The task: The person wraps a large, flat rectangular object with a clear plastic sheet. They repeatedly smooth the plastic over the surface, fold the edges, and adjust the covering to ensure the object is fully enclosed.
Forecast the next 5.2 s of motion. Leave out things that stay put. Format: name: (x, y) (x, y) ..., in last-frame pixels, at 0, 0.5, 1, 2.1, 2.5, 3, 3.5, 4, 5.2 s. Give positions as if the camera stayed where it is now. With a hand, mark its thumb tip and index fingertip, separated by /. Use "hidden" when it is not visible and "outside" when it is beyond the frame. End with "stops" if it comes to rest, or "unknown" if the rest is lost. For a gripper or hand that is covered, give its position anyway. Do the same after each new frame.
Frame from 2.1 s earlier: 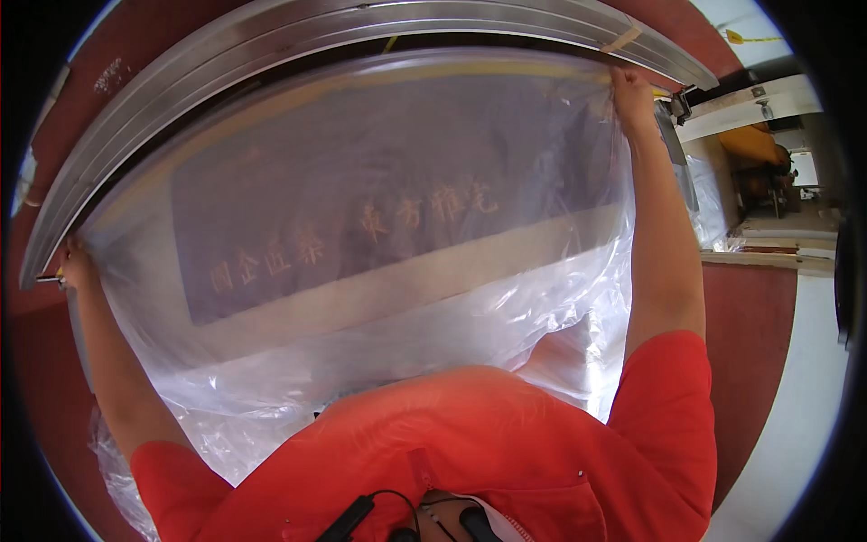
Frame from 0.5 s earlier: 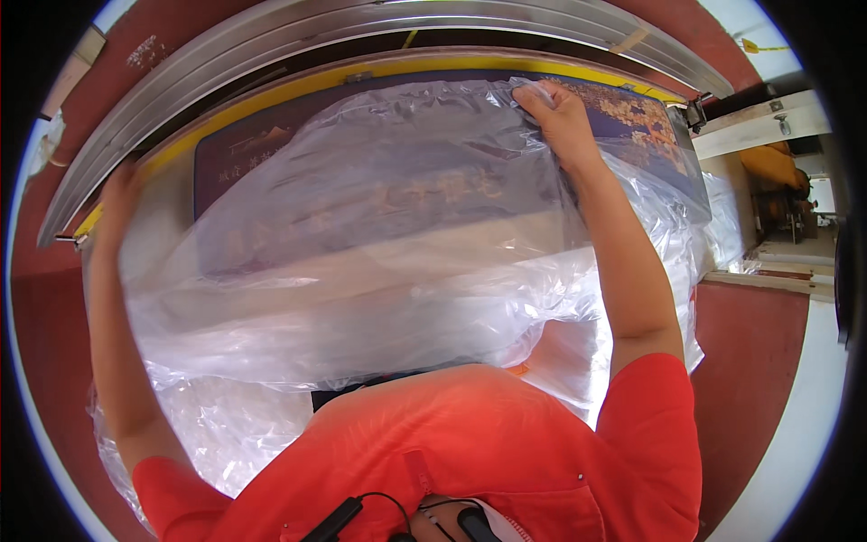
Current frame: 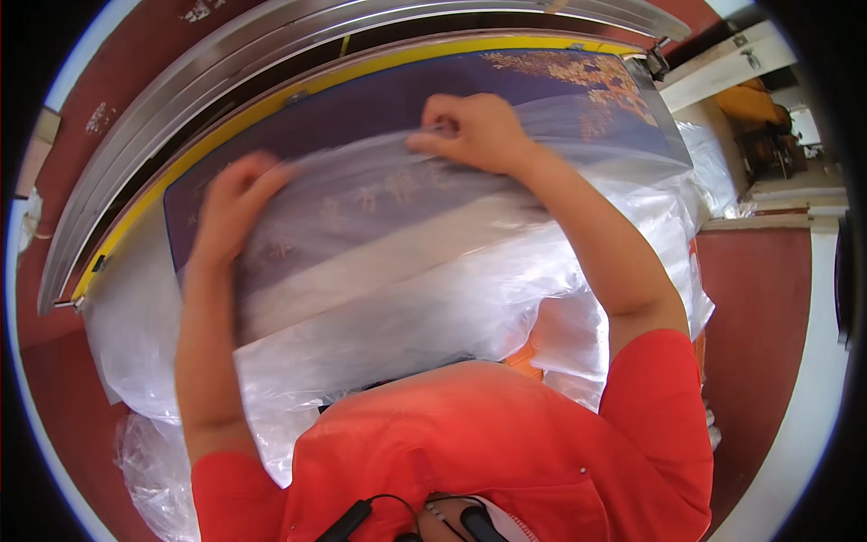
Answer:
clear plastic sheet: (400, 271) (391, 305) (344, 293) (275, 328) (319, 292) (389, 282) (392, 274) (398, 276) (339, 227)
left hand: (285, 176)/(283, 181) (98, 394)/(96, 404) (103, 323)/(98, 325) (105, 308)/(105, 315) (99, 308)/(97, 313) (99, 317)/(96, 321) (99, 333)/(98, 341) (89, 351)/(92, 352) (82, 291)/(86, 295)
right hand: (421, 135)/(439, 124) (637, 133)/(637, 123) (631, 114)/(640, 92) (188, 403)/(196, 397) (721, 161)/(653, 134) (614, 202)/(627, 196) (552, 137)/(577, 102) (585, 105)/(595, 105) (582, 30)/(586, 40)

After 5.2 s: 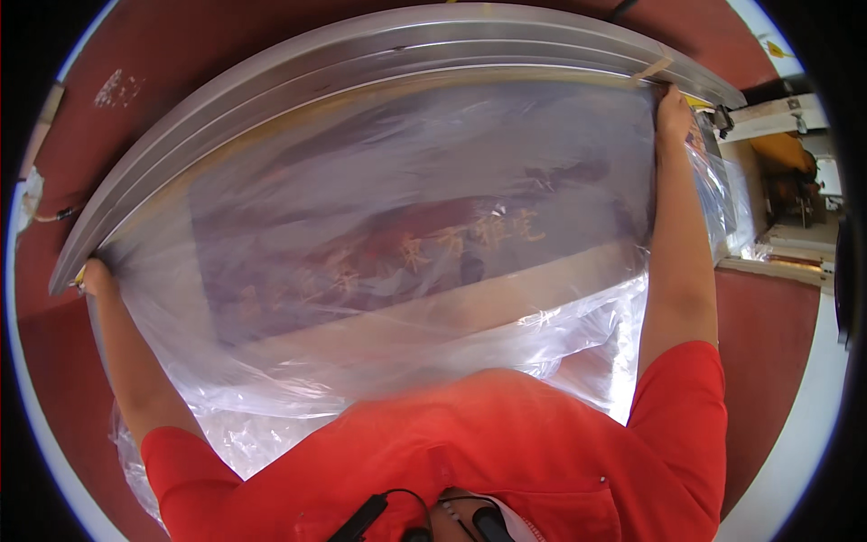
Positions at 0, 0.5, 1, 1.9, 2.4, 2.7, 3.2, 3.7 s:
clear plastic sheet: (400, 244) (380, 258) (483, 324) (536, 307) (528, 310) (540, 315) (510, 308) (504, 301)
left hand: (90, 258)/(93, 261) (76, 251)/(81, 252) (207, 183)/(202, 173) (623, 144)/(609, 147) (623, 159)/(601, 155) (639, 172)/(623, 168) (173, 269)/(177, 262) (92, 309)/(85, 307)
right hand: (670, 84)/(667, 91) (671, 65)/(662, 70) (491, 283)/(505, 205) (562, 301)/(593, 249) (562, 307)/(588, 258) (563, 311)/(589, 262) (554, 208)/(560, 176) (784, 216)/(781, 203)

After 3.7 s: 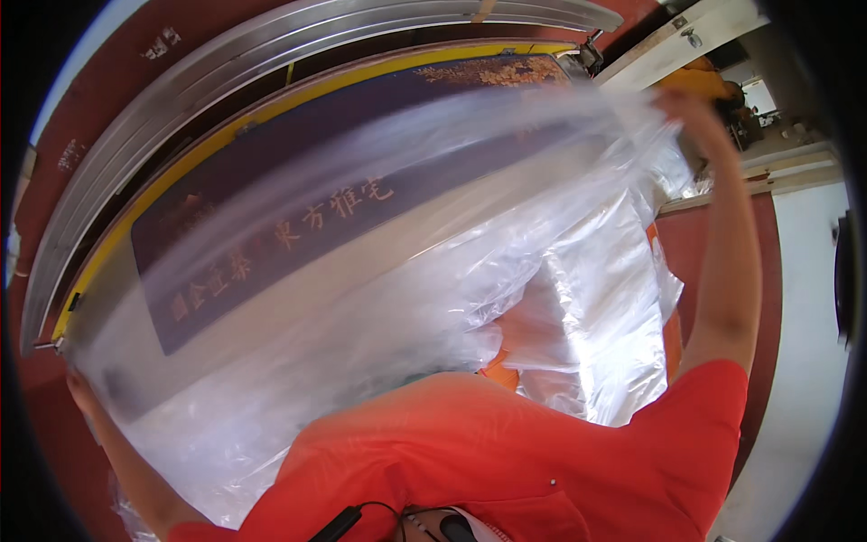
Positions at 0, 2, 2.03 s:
clear plastic sheet: (379, 264) (211, 345) (213, 344)
left hand: (73, 372)/(67, 373) (86, 324)/(89, 326) (86, 330)/(88, 333)
right hand: (650, 97)/(648, 92) (370, 210)/(359, 213) (459, 164)/(439, 170)

